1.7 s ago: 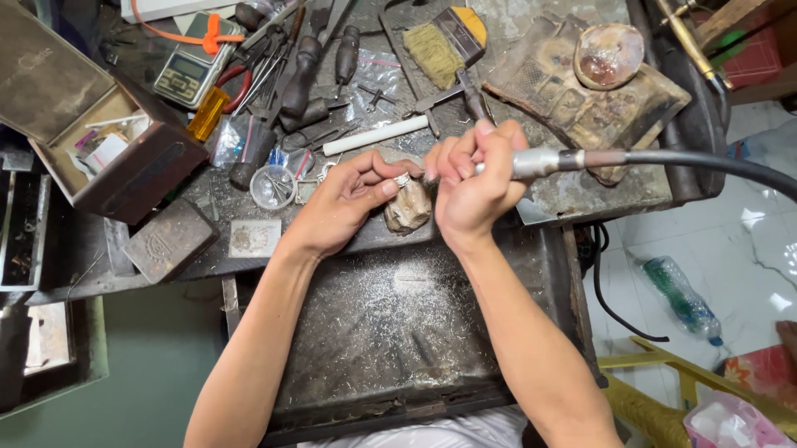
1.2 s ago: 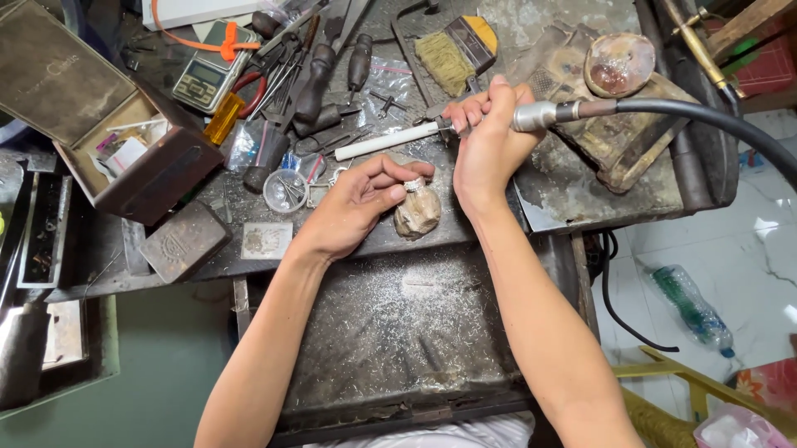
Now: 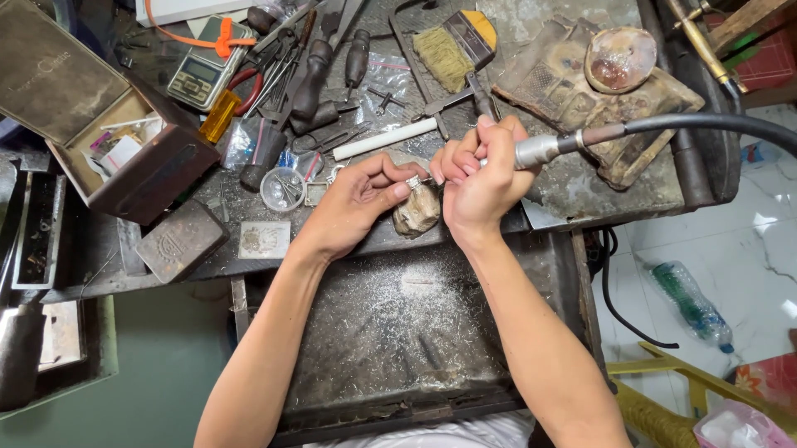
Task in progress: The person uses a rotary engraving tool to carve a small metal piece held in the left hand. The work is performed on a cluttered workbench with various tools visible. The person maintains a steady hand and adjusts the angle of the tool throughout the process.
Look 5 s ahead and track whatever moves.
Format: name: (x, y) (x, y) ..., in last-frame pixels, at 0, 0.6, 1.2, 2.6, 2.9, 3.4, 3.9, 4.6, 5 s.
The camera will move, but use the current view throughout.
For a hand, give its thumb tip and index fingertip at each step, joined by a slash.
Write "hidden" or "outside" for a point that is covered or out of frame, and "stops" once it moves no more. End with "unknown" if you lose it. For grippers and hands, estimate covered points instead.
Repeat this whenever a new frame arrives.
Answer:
silver rotary engraving handpiece with black flexible shaft: (532, 151) (525, 136) (528, 151) (525, 116) (519, 106) (535, 150) (534, 153) (526, 159) (527, 160)
right hand: (481, 119)/(487, 155) (473, 112)/(480, 147) (475, 121)/(482, 158) (488, 83)/(488, 112) (484, 77)/(487, 98) (485, 118)/(491, 154) (485, 124)/(490, 158) (474, 130)/(482, 163) (471, 131)/(482, 164)

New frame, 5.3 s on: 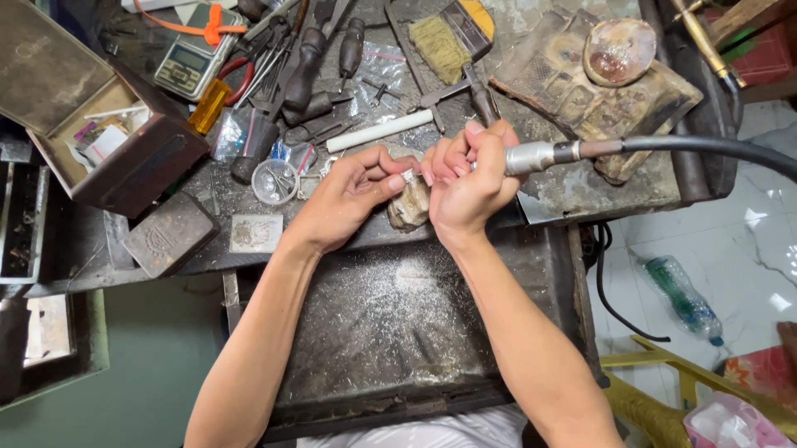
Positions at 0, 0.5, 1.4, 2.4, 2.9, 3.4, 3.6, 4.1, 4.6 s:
silver rotary engraving handpiece with black flexible shaft: (524, 158) (528, 109) (533, 151) (529, 156) (527, 155) (529, 156) (531, 153) (530, 148) (525, 155)
right hand: (469, 125)/(478, 158) (489, 73)/(489, 104) (483, 114)/(486, 150) (477, 120)/(483, 156) (474, 121)/(480, 155) (475, 123)/(483, 158) (476, 122)/(485, 158) (472, 121)/(483, 154) (470, 124)/(480, 159)

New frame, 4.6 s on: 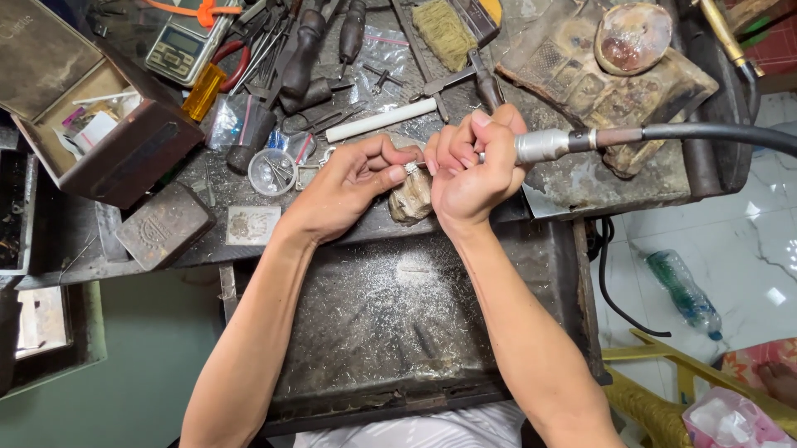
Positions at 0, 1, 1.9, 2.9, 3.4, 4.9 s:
silver rotary engraving handpiece with black flexible shaft: (534, 147) (537, 144) (524, 87) (531, 136) (526, 124) (530, 139)
right hand: (476, 114)/(487, 151) (479, 112)/(488, 148) (487, 51)/(482, 82) (480, 94)/(486, 138) (470, 96)/(482, 134) (474, 103)/(483, 143)

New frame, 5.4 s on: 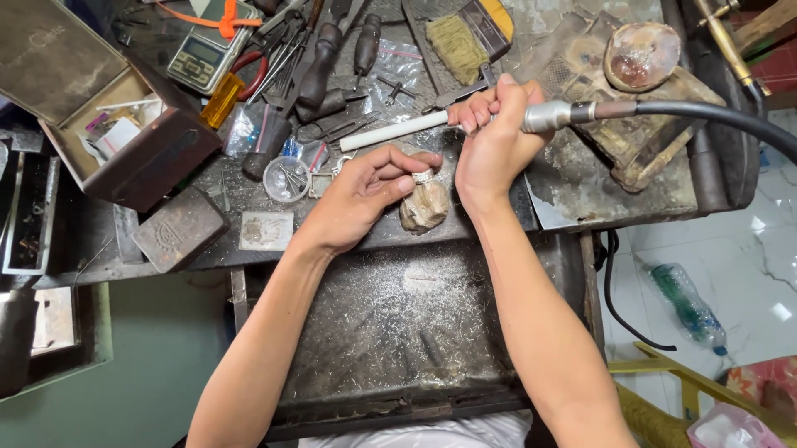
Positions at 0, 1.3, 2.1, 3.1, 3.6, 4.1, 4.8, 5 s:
silver rotary engraving handpiece with black flexible shaft: (540, 117) (547, 152) (535, 152) (545, 158) (542, 163) (535, 163) (548, 162) (557, 159)
right hand: (500, 81)/(506, 111) (494, 116)/(501, 152) (477, 120)/(487, 157) (487, 123)/(494, 160) (487, 128)/(494, 164) (477, 132)/(488, 165) (488, 127)/(499, 162) (502, 121)/(506, 155)

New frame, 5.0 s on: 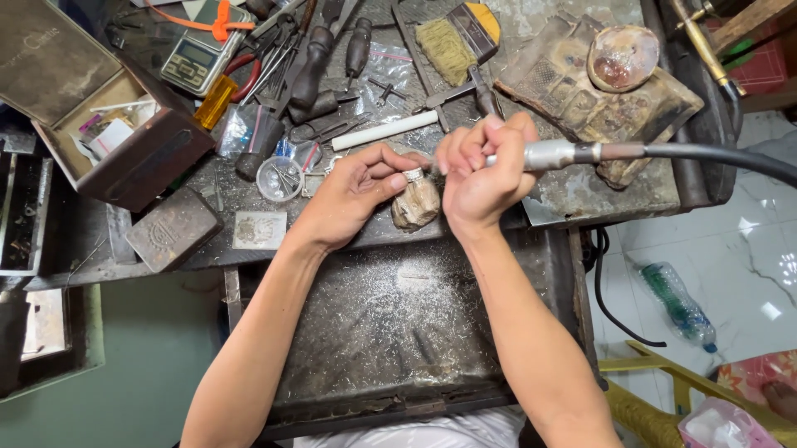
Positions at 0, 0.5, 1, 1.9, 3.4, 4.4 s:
silver rotary engraving handpiece with black flexible shaft: (542, 156) (530, 119) (553, 141) (543, 155) (521, 150) (539, 163)
right hand: (489, 119)/(493, 153) (503, 75)/(495, 106) (510, 102)/(506, 138) (493, 121)/(497, 156) (461, 125)/(472, 157) (481, 131)/(489, 165)

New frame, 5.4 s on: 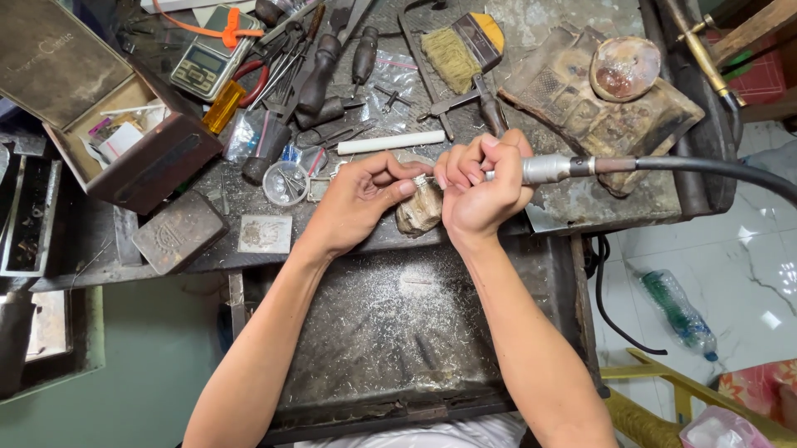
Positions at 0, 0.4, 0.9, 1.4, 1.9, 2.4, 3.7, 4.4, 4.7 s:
silver rotary engraving handpiece with black flexible shaft: (539, 169) (529, 164) (528, 162) (540, 167) (531, 172) (532, 166) (536, 140) (536, 142) (543, 143)
left hand: (418, 184)/(418, 179) (418, 182)/(419, 185) (418, 183)/(419, 184) (417, 185)/(418, 183) (417, 183)/(418, 181) (419, 184)/(421, 184) (416, 194)/(418, 161) stops
right hand: (483, 138)/(493, 169) (469, 137)/(484, 169) (469, 137)/(482, 166) (482, 136)/(492, 169) (473, 143)/(486, 173) (471, 143)/(485, 171) (513, 90)/(498, 119) (514, 94)/(498, 122) (526, 91)/(508, 118)

